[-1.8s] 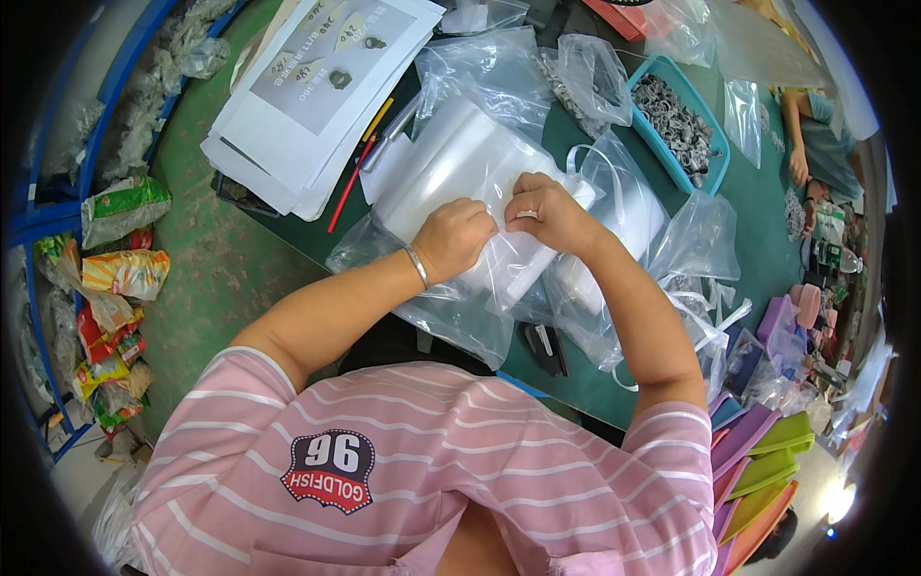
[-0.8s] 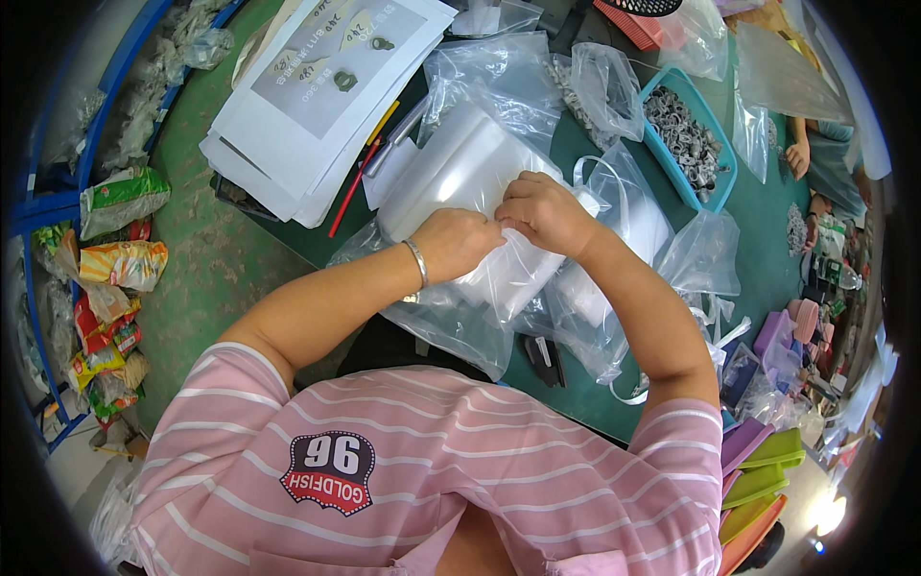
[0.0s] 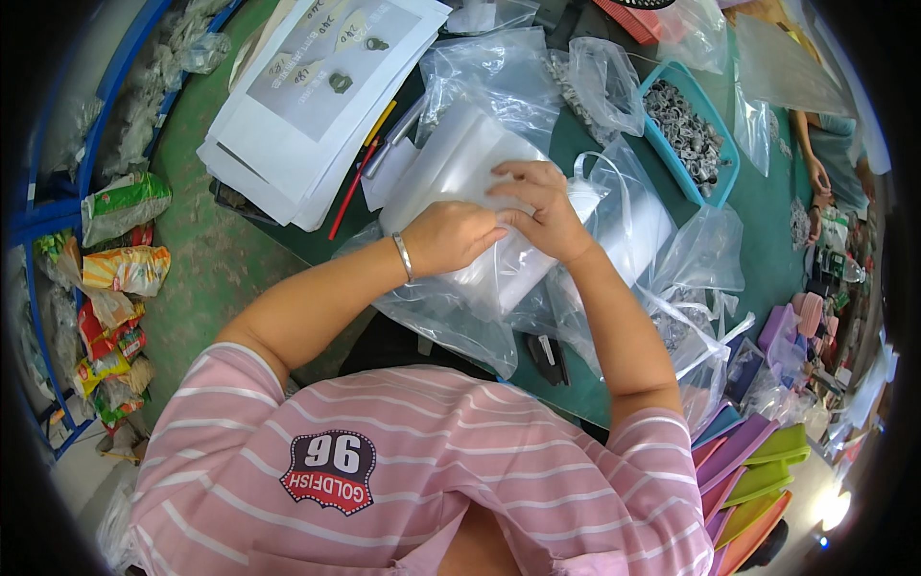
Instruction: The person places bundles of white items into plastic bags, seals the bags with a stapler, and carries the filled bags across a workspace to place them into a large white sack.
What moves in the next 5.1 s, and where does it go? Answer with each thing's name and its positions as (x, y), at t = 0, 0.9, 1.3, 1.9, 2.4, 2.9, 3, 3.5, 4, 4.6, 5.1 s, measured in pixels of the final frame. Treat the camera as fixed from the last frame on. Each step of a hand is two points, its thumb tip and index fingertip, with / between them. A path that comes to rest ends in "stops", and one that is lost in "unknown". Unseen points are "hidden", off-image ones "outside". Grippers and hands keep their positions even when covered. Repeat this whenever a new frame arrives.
large clear bag of white bundles: (472, 206) (475, 210) (482, 213) (484, 219) (485, 220) (483, 216) (486, 215) (487, 235) (562, 234) (820, 512) hidden
left hand: (500, 236)/(478, 235) (480, 230)/(457, 230) (506, 237)/(528, 226) (493, 234)/(482, 218) (470, 217)/(459, 203) (436, 193)/(413, 184) (441, 201)/(434, 185) (426, 232)/(452, 219) (418, 206)/(486, 193) unknown
right hand: (504, 210)/(505, 202) (527, 163)/(543, 161) (570, 210)/(565, 198) (506, 245)/(524, 252) (529, 267)/(540, 269) (537, 247)/(550, 249) (530, 251)/(537, 244) (527, 295)/(518, 256) (638, 345)/(617, 245) unknown

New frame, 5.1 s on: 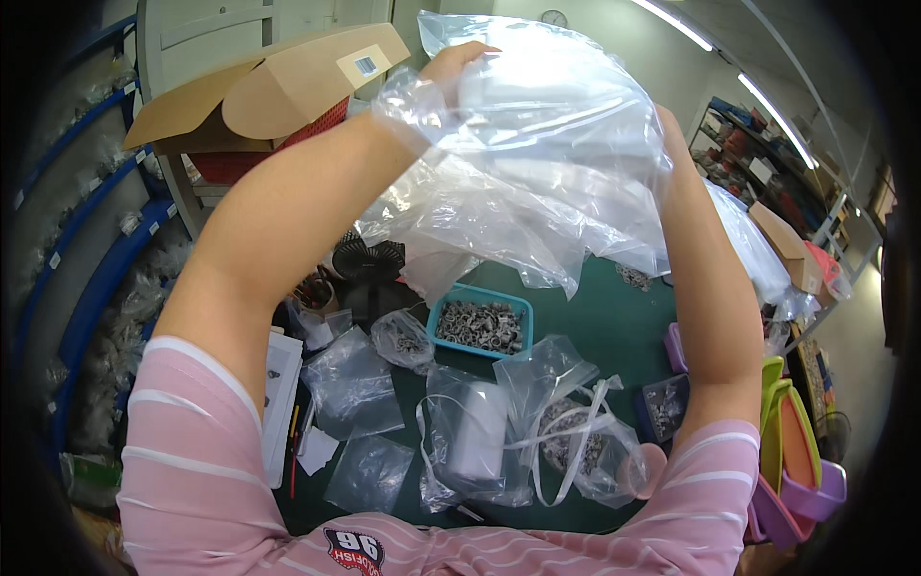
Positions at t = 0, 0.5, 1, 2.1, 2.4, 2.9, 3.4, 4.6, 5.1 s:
large clear bag of white bundles: (547, 108) (512, 151) (483, 145) (464, 157) (498, 138) (457, 137) (444, 147) (438, 147) (506, 152)
left hand: (498, 64)/(508, 60) (484, 128)/(491, 130) (415, 100)/(404, 87) (388, 157)/(394, 156) (384, 129)/(388, 119) (391, 157)/(394, 143) (387, 151)/(389, 152) (341, 176)/(345, 160) (396, 161)/(410, 132)
right hand: (631, 98)/(608, 95) (581, 157)/(579, 150) (515, 162)/(528, 136) (466, 140)/(459, 131) (517, 72)/(526, 59) (490, 92)/(495, 85) (449, 147)/(390, 143) (338, 195)/(333, 156) (457, 142)/(457, 136)

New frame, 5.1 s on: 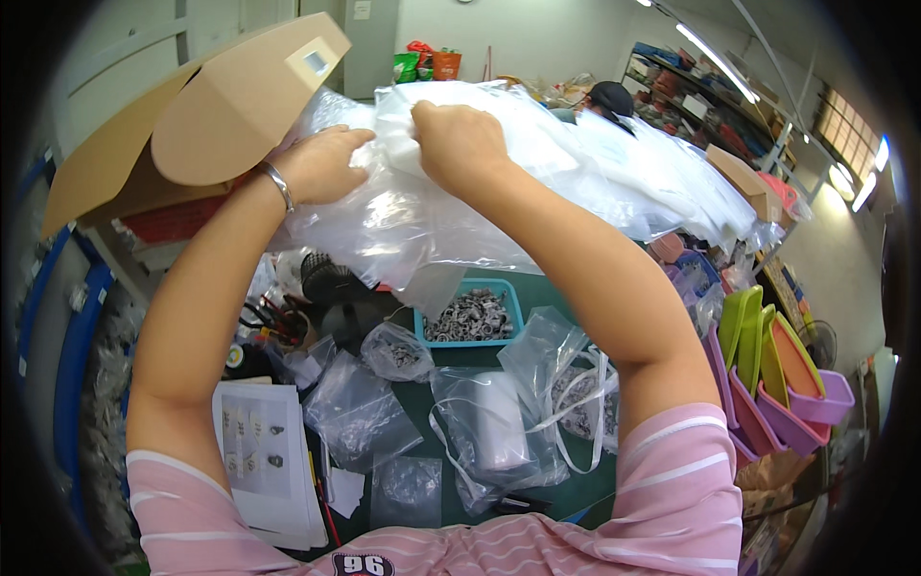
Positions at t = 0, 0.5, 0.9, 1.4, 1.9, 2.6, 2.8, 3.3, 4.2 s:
large clear bag of white bundles: (497, 144) (443, 141) (403, 156) (418, 149) (432, 146) (464, 129) hidden hidden hidden
large clear bag of flat plastic bags: hidden hidden hidden hidden hidden (503, 220) (471, 161) (453, 111) (451, 107)
left hand: (362, 171)/(369, 134) (390, 192)/(391, 176) (327, 164)/(320, 167) (346, 134)/(355, 141) (342, 159)/(351, 143) (449, 214)/(464, 172) (433, 129)/(438, 140) (381, 84)/(400, 90) (386, 84)/(409, 88)
right hand: (431, 138)/(429, 131) (384, 125)/(365, 111) (463, 175)/(447, 137) (493, 129)/(498, 144) (531, 141)/(541, 147) (580, 282)/(568, 219) (563, 265)/(552, 235) (631, 255)/(609, 184) (526, 171)/(529, 150)

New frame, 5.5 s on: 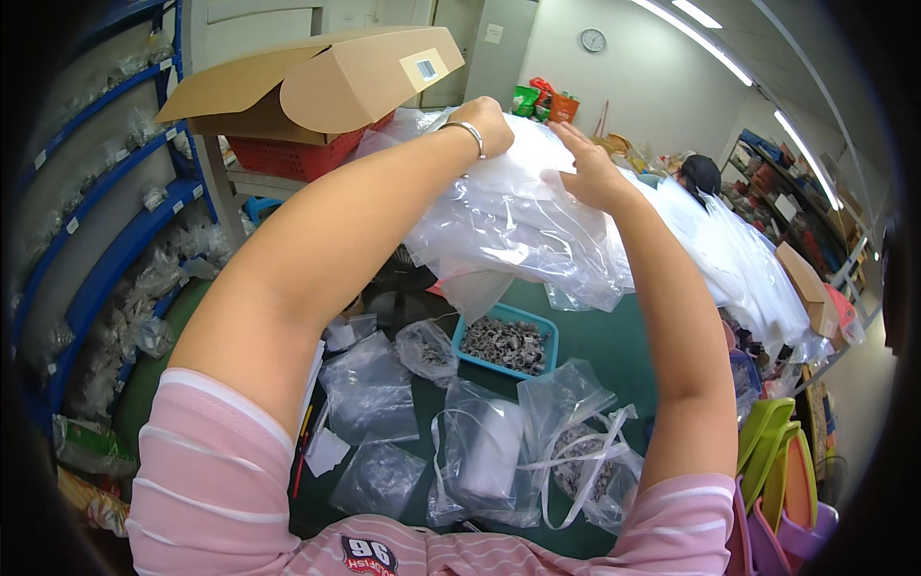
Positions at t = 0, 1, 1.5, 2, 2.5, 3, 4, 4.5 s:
large clear bag of flat plastic bags: (518, 194) (498, 199) (504, 214) (512, 210) (514, 218) (507, 222) (510, 159) (460, 151)
left hand: (506, 136)/(487, 135) (516, 107)/(508, 110) (522, 105)/(515, 106) (517, 101)/(510, 103) (524, 102)/(517, 103) (514, 112)/(513, 111) (376, 215)/(371, 174) (371, 210)/(366, 198)
right hand: (541, 175)/(549, 131) (531, 124)/(535, 87) (522, 141)/(507, 142) (523, 118)/(517, 120) (528, 125)/(508, 130) (518, 115)/(512, 126) (534, 95)/(534, 110) (510, 147)/(502, 102)

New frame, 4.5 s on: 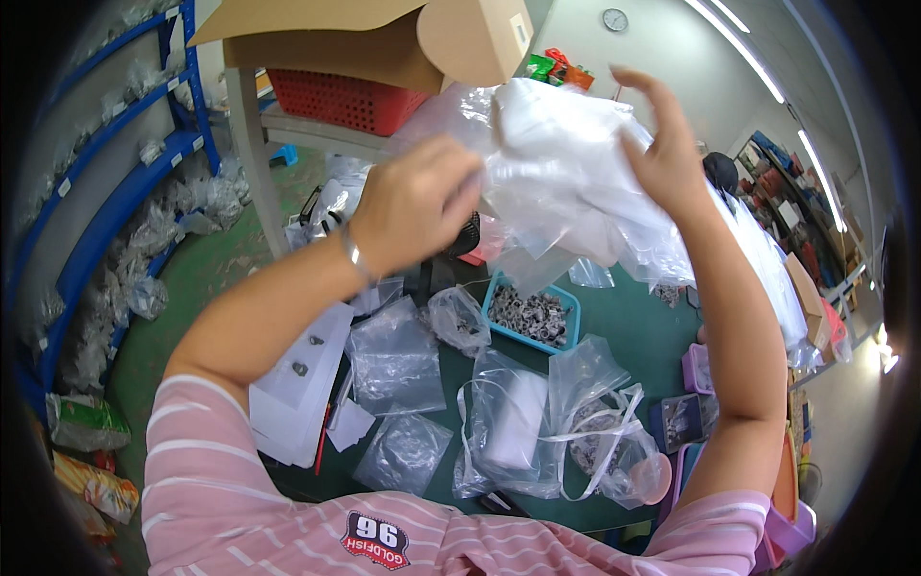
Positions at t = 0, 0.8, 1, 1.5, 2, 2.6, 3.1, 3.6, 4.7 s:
large clear bag of flat plastic bags: (568, 130) (616, 192) (604, 180) (585, 202) (589, 195) (590, 187) (584, 203) (572, 202) (574, 175)
left hand: (473, 176)/(472, 163) (614, 119)/(602, 109) (596, 108)/(593, 104) (577, 116)/(560, 112) (591, 118)/(564, 113) (574, 104)/(565, 107) (597, 95)/(587, 93) (590, 86)/(576, 86) (383, 399)/(363, 386)
right hand: (621, 138)/(621, 93) (647, 162)/(637, 149) (634, 138)/(616, 142) (621, 157)/(603, 140) (644, 154)/(643, 155) (634, 124)/(637, 130) (594, 133)/(578, 131) (603, 121)/(585, 106) (439, 380)/(445, 356)

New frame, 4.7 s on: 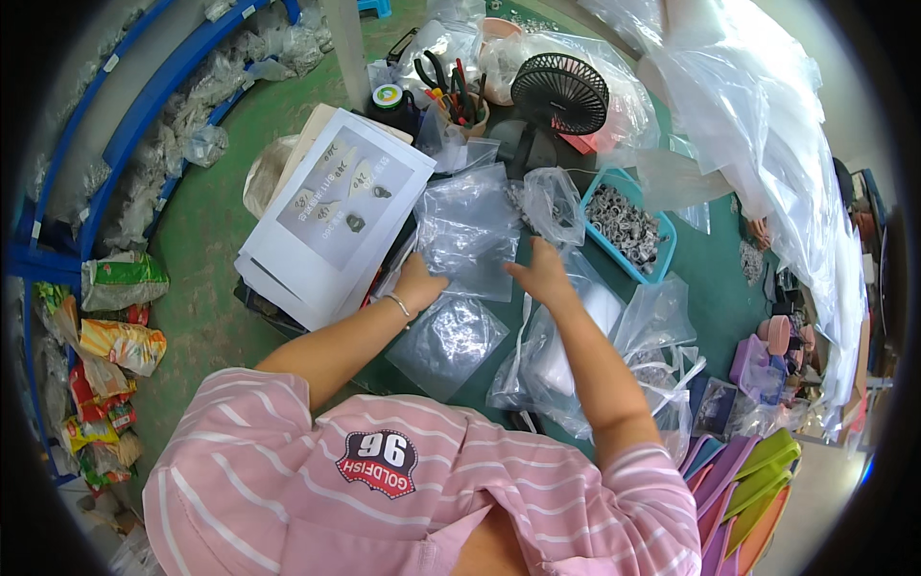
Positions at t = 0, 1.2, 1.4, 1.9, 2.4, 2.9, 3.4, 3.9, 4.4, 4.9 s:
large clear bag of flat plastic bags: (741, 101) (741, 101) (741, 101) (741, 101) (741, 101) (741, 101) (741, 101) (743, 123) (727, 122) (709, 105)
stack of small clear plastic bags: (468, 233) (464, 211) (468, 205) (520, 197) (594, 305) (833, 257) hidden (797, 99) hidden hidden
left hand: (443, 276)/(424, 257) (442, 262)/(439, 259) (453, 239)/(448, 240) (479, 273)/(467, 230) (540, 318)/(553, 300) (854, 227)/(850, 208) unknown
right hand: (514, 272)/(528, 246) (487, 237)/(479, 214) (475, 263)/(461, 217) (507, 233)/(508, 228) (620, 303)/(659, 270) (871, 241)/(879, 230) unknown

